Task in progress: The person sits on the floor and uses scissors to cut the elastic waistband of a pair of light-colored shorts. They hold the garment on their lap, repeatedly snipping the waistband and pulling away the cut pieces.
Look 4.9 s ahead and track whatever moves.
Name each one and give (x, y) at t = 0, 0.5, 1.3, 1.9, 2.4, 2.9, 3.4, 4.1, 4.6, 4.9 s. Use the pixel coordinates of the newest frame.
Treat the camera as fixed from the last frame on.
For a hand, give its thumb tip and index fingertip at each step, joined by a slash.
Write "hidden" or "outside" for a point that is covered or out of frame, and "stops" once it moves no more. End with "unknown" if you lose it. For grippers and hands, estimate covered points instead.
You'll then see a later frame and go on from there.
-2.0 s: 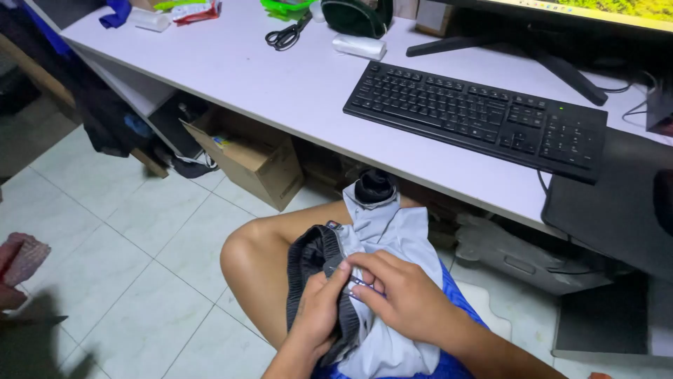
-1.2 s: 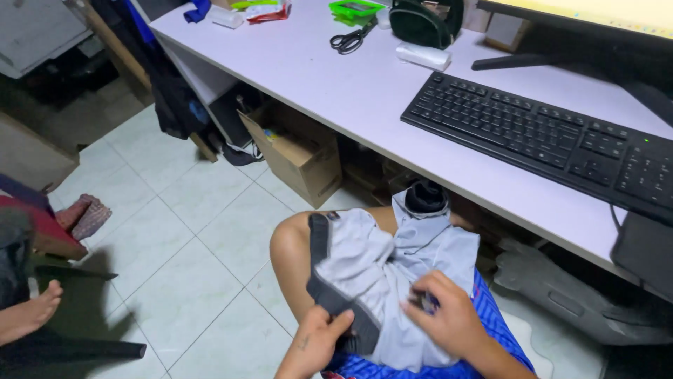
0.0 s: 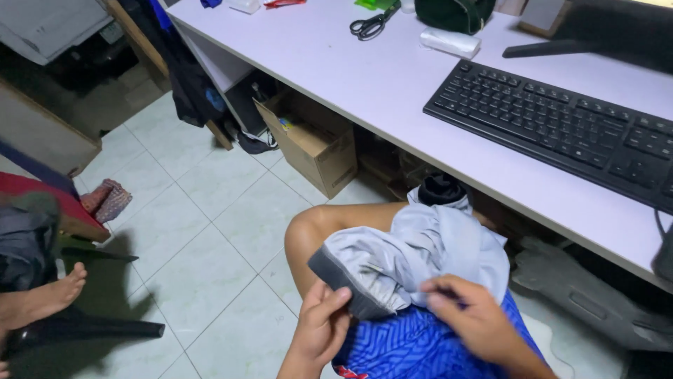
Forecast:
light gray garment with dark elastic band: (415, 253) (412, 251) (416, 258) (420, 261) (420, 263) (420, 266) (495, 292) (399, 278) stops
small dark thread snips: (450, 296) (406, 282) (410, 317) (410, 321) (413, 325) (410, 326) (497, 353) (395, 359) stops
left hand: (348, 290)/(352, 266) (367, 306)/(374, 300) (372, 315)/(380, 306) (394, 335)/(395, 330) (380, 326)/(381, 326) (384, 328)/(385, 322) (450, 348)/(452, 335) (364, 368)/(366, 358) (364, 367)/(356, 376) (364, 367)/(359, 370)
right hand: (431, 298)/(420, 290) (383, 296)/(388, 299) (405, 322)/(400, 323) (404, 329)/(400, 327) (398, 334)/(395, 331) (402, 332)/(400, 335) (493, 361)/(483, 353) (389, 365)/(386, 367) stops

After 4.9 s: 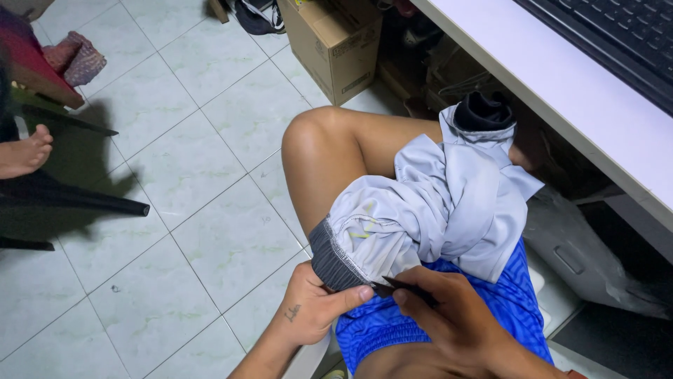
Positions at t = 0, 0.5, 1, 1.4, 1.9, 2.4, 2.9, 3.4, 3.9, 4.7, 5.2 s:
small dark thread snips: (404, 287) (408, 278) (400, 288) (402, 289) (403, 292) (404, 290) (404, 288) (402, 285) (398, 298) (392, 303) (394, 303)
left hand: (370, 291)/(363, 292) (379, 295)/(382, 280) (367, 290)/(350, 304) (366, 290)/(346, 305) (367, 293)/(370, 287) (368, 293)/(364, 293) (370, 290)/(370, 284) (375, 289)/(378, 284) (368, 284)/(374, 286) (368, 293)/(343, 306) (362, 284)/(354, 297)
right hand: (396, 295)/(391, 297) (406, 283)/(400, 290) (395, 295)/(389, 298) (397, 297)/(394, 302) (399, 300)/(395, 305) (400, 298)/(397, 303) (401, 295)/(396, 297) (396, 290)/(392, 297) (399, 284)/(370, 300) (390, 287)/(383, 322) (393, 284)/(376, 319)

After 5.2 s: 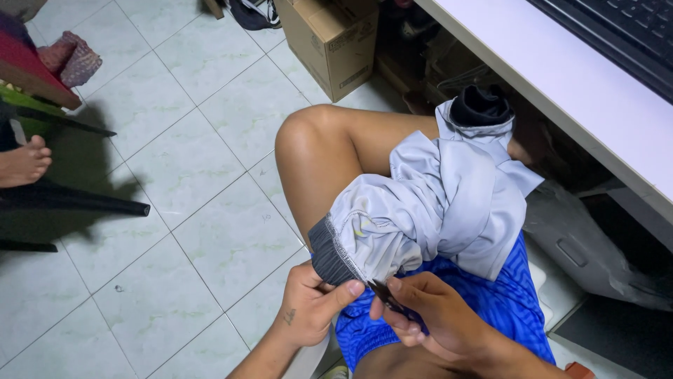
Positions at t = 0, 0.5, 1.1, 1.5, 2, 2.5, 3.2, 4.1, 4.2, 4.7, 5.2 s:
small dark thread snips: (392, 301) (453, 297) (397, 295) (396, 295) (396, 296) (396, 297) (395, 295) (395, 300) (395, 302) (394, 300) (391, 296)
left hand: (359, 283)/(351, 296) (377, 295)/(387, 281) (362, 283)/(363, 287) (365, 286)/(368, 286) (364, 284)/(365, 288) (366, 286)/(369, 285) (365, 283)/(372, 306) (371, 287)/(374, 313) (367, 290)/(365, 304) (364, 288)/(348, 297) (363, 281)/(362, 290)
right hand: (391, 282)/(375, 317) (463, 278)/(460, 325) (401, 281)/(381, 311) (400, 278)/(379, 310) (398, 278)/(378, 311) (397, 278)/(378, 314) (397, 276)/(378, 311) (396, 281)/(378, 317) (396, 283)/(376, 317) (392, 284)/(390, 319) (390, 279)/(379, 314)

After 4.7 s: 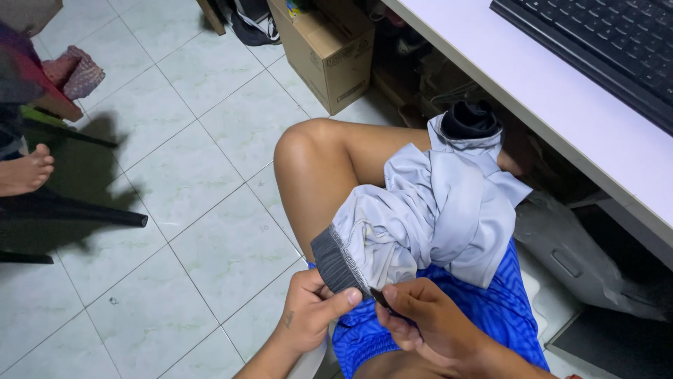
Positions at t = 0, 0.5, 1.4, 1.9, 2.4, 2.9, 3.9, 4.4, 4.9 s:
left hand: (359, 293)/(343, 303) (358, 286)/(356, 295) (358, 288)/(351, 300) (356, 282)/(342, 304) (368, 294)/(350, 313) (356, 287)/(358, 289) (356, 286)/(341, 307) (364, 289)/(364, 307) (369, 290)/(374, 315)
right hand: (386, 290)/(384, 324) (385, 285)/(374, 319) (388, 283)/(372, 321) (387, 282)/(370, 320) (387, 289)/(384, 324) (388, 287)/(376, 323) stops

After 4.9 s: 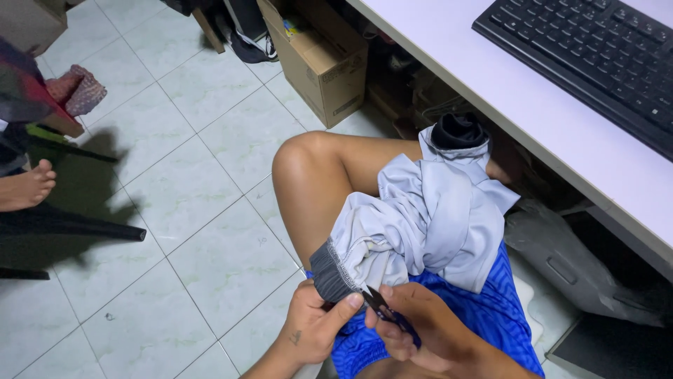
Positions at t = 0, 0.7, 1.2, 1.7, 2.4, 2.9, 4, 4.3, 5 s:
left hand: (363, 296)/(369, 320) (353, 289)/(356, 300) (355, 291)/(346, 306) (357, 291)/(349, 310) (354, 288)/(349, 304) (356, 292)/(352, 310) (353, 287)/(359, 302) (357, 290)/(344, 311) (354, 288)/(362, 308)

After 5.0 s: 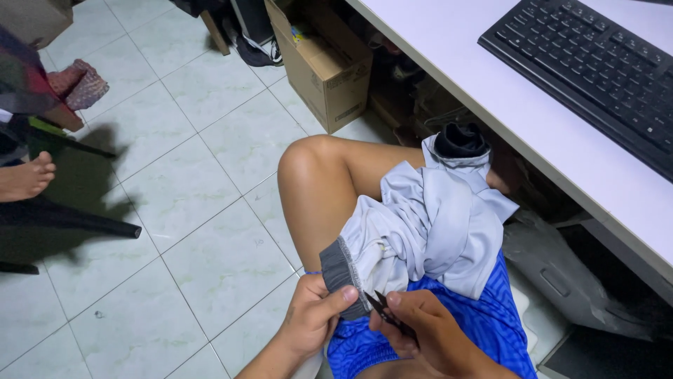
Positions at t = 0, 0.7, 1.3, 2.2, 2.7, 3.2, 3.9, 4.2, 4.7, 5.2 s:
small dark thread snips: (388, 314) (388, 312) (387, 316) (389, 319) (386, 315) (387, 317) (396, 330) (391, 324) (391, 324) (426, 294)
left hand: (359, 290)/(366, 311) (362, 295)/(329, 317) (362, 299)/(360, 302) (367, 299)/(337, 318) (361, 293)/(354, 304) (362, 297)/(342, 313) (360, 301)/(359, 304) (360, 303)/(356, 309) (362, 305)/(361, 306) (389, 334)/(398, 317)
right hand: (389, 295)/(372, 329) (389, 293)/(370, 327) (381, 296)/(377, 331) (385, 296)/(375, 331) (378, 298)/(374, 330) (382, 295)/(372, 329) (396, 313)/(378, 340) (393, 307)/(378, 338) (391, 305)/(379, 339) (434, 276)/(416, 315)

